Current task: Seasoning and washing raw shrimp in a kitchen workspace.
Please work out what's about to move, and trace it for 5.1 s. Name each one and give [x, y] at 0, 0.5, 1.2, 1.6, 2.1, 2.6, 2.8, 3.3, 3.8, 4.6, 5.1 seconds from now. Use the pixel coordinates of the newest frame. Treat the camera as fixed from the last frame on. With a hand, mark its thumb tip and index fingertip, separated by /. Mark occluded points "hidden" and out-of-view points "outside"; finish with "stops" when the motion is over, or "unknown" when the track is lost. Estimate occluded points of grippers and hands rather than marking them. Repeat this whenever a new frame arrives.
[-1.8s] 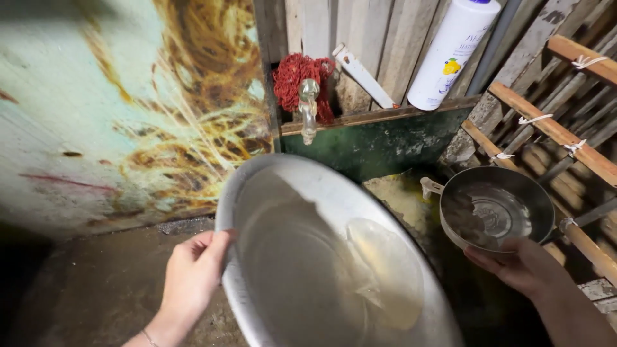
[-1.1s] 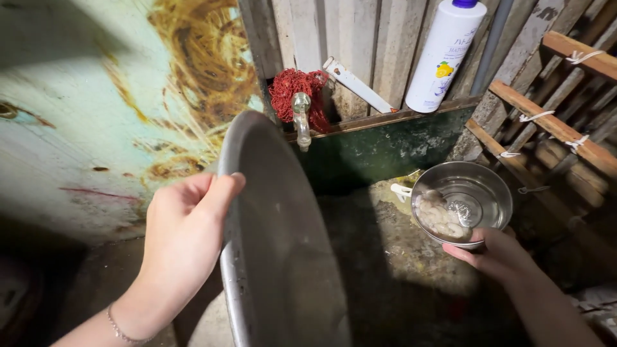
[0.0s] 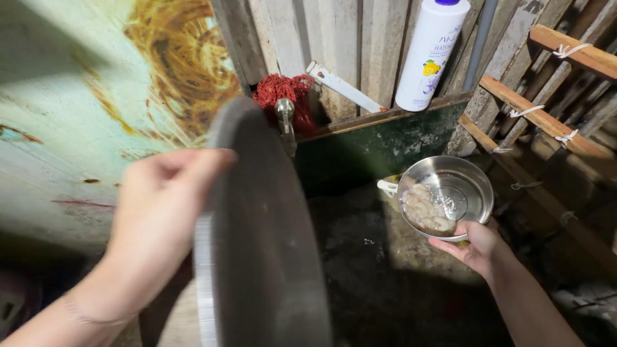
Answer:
large aluminium basin: [258, 241] [268, 277] [311, 231] [311, 231] [311, 231] [311, 231] [311, 231] hidden hidden hidden hidden
small steel pot with white handle: [445, 198] [444, 195] [413, 210] [433, 213] outside hidden hidden hidden hidden hidden hidden
pile of raw peeled shrimp: [424, 209] [421, 213] [391, 225] [409, 228] hidden hidden hidden hidden hidden hidden hidden
left hand: [216, 161]/[224, 184] [159, 266]/[173, 274] [236, 256]/[229, 259] [314, 207]/[304, 185] unknown
right hand: [457, 235]/[450, 216] [461, 234]/[450, 221] [433, 238]/[425, 243] [470, 241]/[449, 242] unknown

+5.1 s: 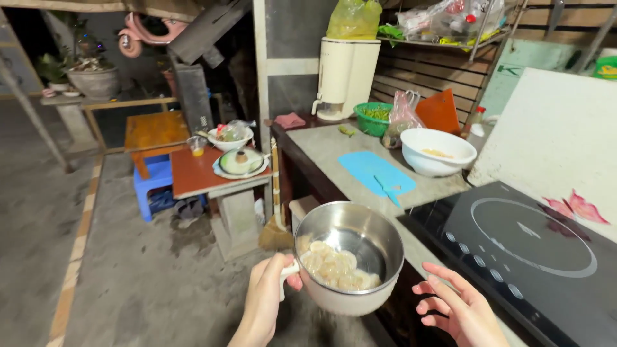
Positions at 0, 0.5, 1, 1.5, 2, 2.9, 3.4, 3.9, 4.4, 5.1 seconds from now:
small steel pot with white handle: [349, 255] [313, 152] [324, 124] [343, 127] [342, 122] stops
teal knife: [388, 191] [388, 191] [388, 191] hidden hidden [378, 151] [364, 124] [344, 84] stops
pile of raw peeled shrimp: [335, 266] [304, 144] [314, 112] [334, 114] [335, 106] stops
left hand: [281, 257]/[297, 276] [280, 159]/[287, 166] [304, 124]/[306, 132] [325, 123]/[328, 131] [338, 114]/[338, 113] [343, 135]/[345, 135] [346, 127]/[346, 128] [339, 114]/[342, 114] [335, 108]/[338, 110] [343, 130]/[348, 130]
right hand: [434, 280]/[422, 268] [353, 165]/[347, 168] [372, 157]/[370, 160] [384, 160]/[382, 165] [386, 165]/[386, 171] [375, 172]/[378, 177] [367, 152]/[374, 155] [334, 138]/[340, 133] [343, 127]/[345, 127] [350, 123]/[353, 124]

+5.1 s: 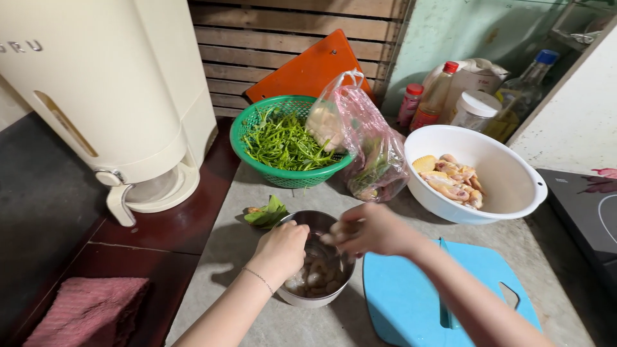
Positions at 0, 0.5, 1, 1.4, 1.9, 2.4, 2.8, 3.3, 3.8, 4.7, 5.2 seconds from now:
pile of raw peeled shrimp: [314, 275] [314, 275] [314, 275] [312, 269] [310, 263] [314, 265] [373, 276] [429, 286] [417, 284] stops
small handful of raw shrimp: [333, 238] [402, 275] [401, 273] [401, 273] [401, 273] [401, 273] [401, 273] hidden hidden hidden hidden
left hand: [301, 254]/[303, 240] [296, 290]/[295, 251] [293, 291]/[289, 256] [308, 276]/[298, 260] [305, 257]/[305, 244] [311, 242]/[311, 237] [386, 248]/[384, 245] [417, 285]/[415, 284] [353, 277]/[354, 272] [270, 261]/[266, 263] [282, 248]/[283, 235]
right hand: [345, 253]/[345, 246] [408, 292]/[412, 286] [340, 257]/[333, 243] [314, 293]/[313, 258] [313, 252]/[311, 240] [312, 260]/[312, 247] [396, 251]/[386, 238] [438, 286]/[424, 269] [354, 245]/[340, 240] [319, 316]/[317, 306] [322, 273]/[316, 268]

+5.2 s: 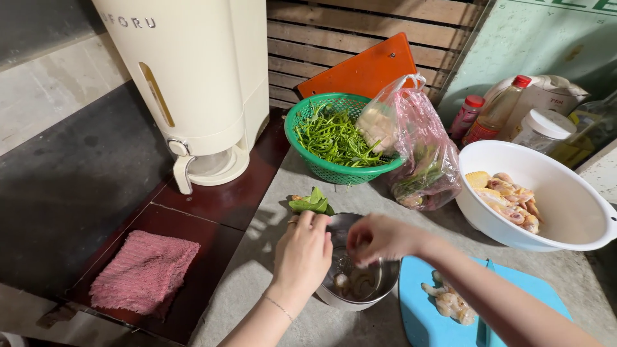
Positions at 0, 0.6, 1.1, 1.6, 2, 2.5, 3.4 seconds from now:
left hand: [324, 236]/[326, 224] [348, 281]/[360, 267] [343, 279]/[351, 277] [339, 253]/[342, 249] [322, 244]/[324, 238] [321, 233]/[328, 217] [451, 293]/[456, 280]
right hand: [361, 267]/[355, 261] [452, 284]/[448, 280] [460, 269]/[455, 258] [374, 268]/[366, 257] [333, 275]/[344, 272] [363, 248]/[362, 241] [489, 294]/[480, 287]

